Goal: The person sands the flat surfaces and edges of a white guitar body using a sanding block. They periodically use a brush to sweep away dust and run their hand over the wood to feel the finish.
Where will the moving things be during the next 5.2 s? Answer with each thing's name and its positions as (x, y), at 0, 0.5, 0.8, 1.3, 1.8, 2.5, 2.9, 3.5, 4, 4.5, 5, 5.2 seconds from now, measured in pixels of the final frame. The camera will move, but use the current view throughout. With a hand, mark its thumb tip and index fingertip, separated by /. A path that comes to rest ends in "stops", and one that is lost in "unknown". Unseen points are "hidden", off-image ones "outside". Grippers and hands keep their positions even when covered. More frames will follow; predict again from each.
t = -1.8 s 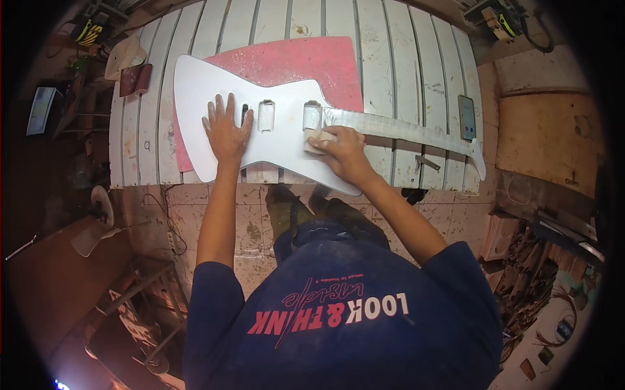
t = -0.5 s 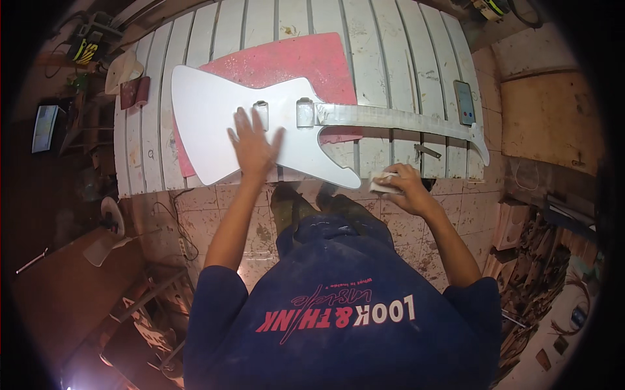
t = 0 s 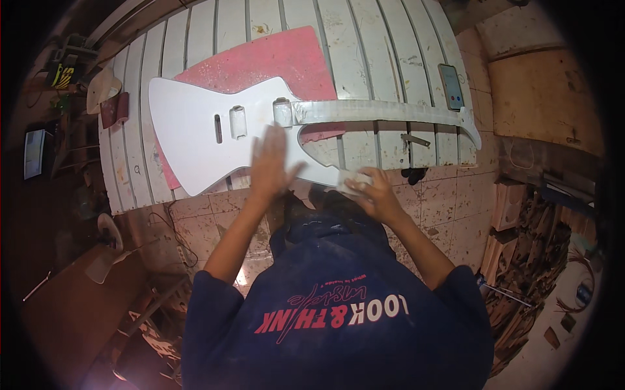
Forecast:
sanding block wrapped in sandpaper: (353, 182) (329, 165) (327, 164) (340, 180) (310, 160) (313, 161) (323, 173) (299, 149) (320, 166) (325, 177) (325, 170) (290, 133)
right hand: (351, 194)/(344, 177) (336, 183)/(324, 169) (338, 184)/(325, 172) (340, 191)/(327, 178) (320, 179)/(306, 167) (323, 178)/(309, 165) (326, 186)/(313, 173) (310, 168)/(297, 155) (320, 176)/(307, 164) (328, 189)/(318, 176) (323, 178)/(312, 167) (298, 152)/(287, 140)

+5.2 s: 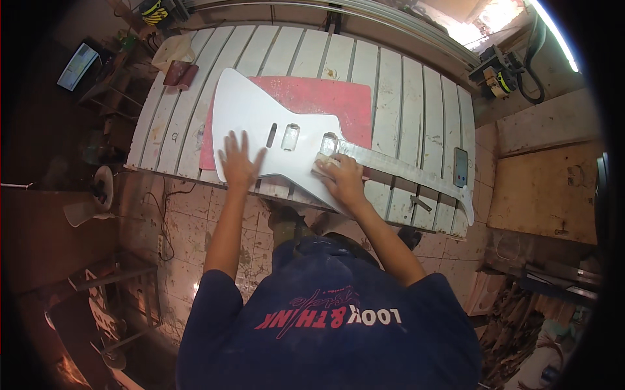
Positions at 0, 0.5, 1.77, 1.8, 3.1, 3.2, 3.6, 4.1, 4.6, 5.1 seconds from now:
sanding block wrapped in sandpaper: (325, 165) (306, 157) (286, 170) (291, 170) (287, 162) (283, 160) (294, 146) (323, 128) (305, 128) (302, 130)
left hand: (264, 150)/(242, 132) (232, 142)/(211, 134) (286, 173)/(282, 150) (285, 171)/(281, 149) (286, 180)/(276, 150) (289, 177)/(281, 147) (285, 142)/(284, 129) (258, 136)/(252, 125) (246, 117)/(235, 102) (246, 118)/(236, 104)
right hand: (326, 183)/(321, 169) (305, 176)/(301, 164) (295, 176)/(294, 155) (306, 172)/(307, 152) (303, 169)/(309, 149) (286, 179)/(291, 156) (294, 150)/(298, 140) (313, 137)/(323, 124) (299, 139)/(306, 122) (297, 137)/(304, 119)

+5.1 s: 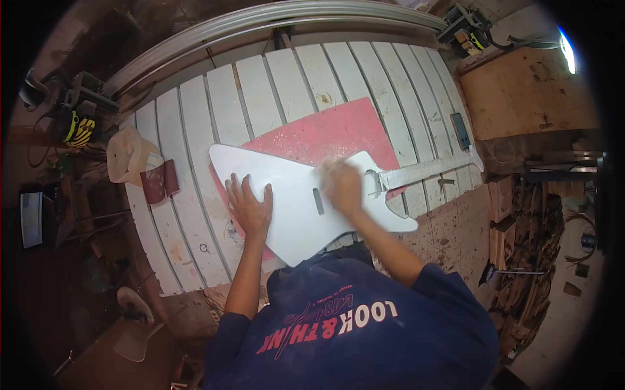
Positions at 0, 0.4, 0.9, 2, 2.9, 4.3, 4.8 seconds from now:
sanding block wrapped in sandpaper: (330, 173) (354, 152) (316, 179) (290, 210) (289, 259) (421, 243) (425, 246)
right hand: (328, 181)/(328, 161) (333, 176)/(334, 161) (312, 192)/(311, 176) (292, 216)/(281, 198) (294, 268)/(281, 256) (423, 241)/(426, 228) (433, 242)/(426, 235)

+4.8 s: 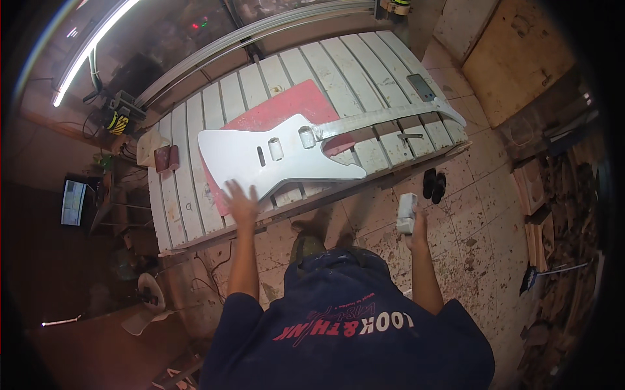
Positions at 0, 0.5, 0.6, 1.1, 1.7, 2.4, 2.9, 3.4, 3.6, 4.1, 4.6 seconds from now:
sanding block wrapped in sandpaper: (406, 214) (341, 216) (339, 218) (326, 209) (279, 182) (283, 174) (246, 184) (241, 188) (326, 162) (353, 170) (360, 171)
left hand: (257, 187)/(234, 179) (329, 212)/(324, 196) (328, 214)/(322, 199) (305, 201)/(300, 184) (263, 137)/(255, 127) stops
right hand: (413, 206)/(407, 201) (353, 197)/(333, 200) (350, 199)/(330, 202) (329, 200)/(324, 194) (282, 183)/(280, 175) (275, 181)/(278, 173) (254, 185)/(256, 176) (248, 191)/(248, 181) (318, 172)/(322, 160) (343, 175)/(347, 168) (339, 175)/(348, 165)

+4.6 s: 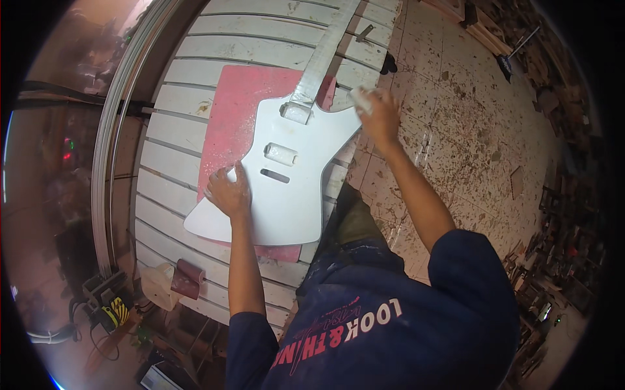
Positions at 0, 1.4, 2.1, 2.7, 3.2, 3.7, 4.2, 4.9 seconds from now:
sanding block wrapped in sandpaper: (362, 100) (336, 116) (289, 225) (305, 190) (331, 133) (352, 110) (364, 100) (286, 201)
right hand: (348, 121)/(346, 105) (334, 134)/(329, 118) (302, 221)/(293, 215) (316, 192)/(310, 186) (335, 143)/(334, 135) (347, 128)/(344, 112) (348, 120)/(348, 103) (302, 192)/(295, 185)

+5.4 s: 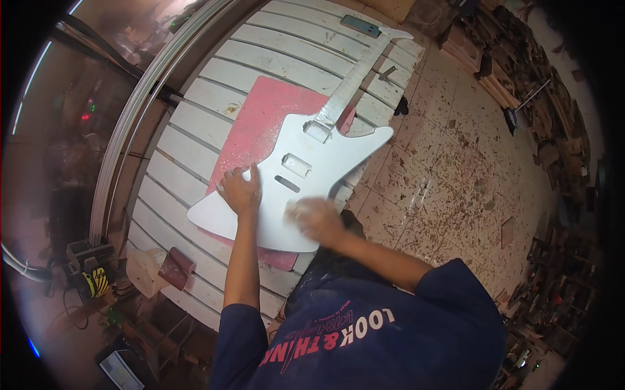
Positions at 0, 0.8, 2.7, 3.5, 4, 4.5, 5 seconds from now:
sanding block wrapped in sandpaper: (295, 212) (313, 190) (437, 146) (363, 125) (359, 132) stops
left hand: (255, 165)/(243, 169) (260, 163)/(247, 165) (356, 164)/(324, 150) (353, 166)/(317, 158) (301, 194)/(270, 205) (300, 194)/(267, 210) (280, 224)/(258, 242)
right hand: (310, 207)/(303, 200) (317, 202)/(312, 192) (434, 143)/(441, 138) (365, 134)/(362, 115) (360, 143)/(355, 127) stops

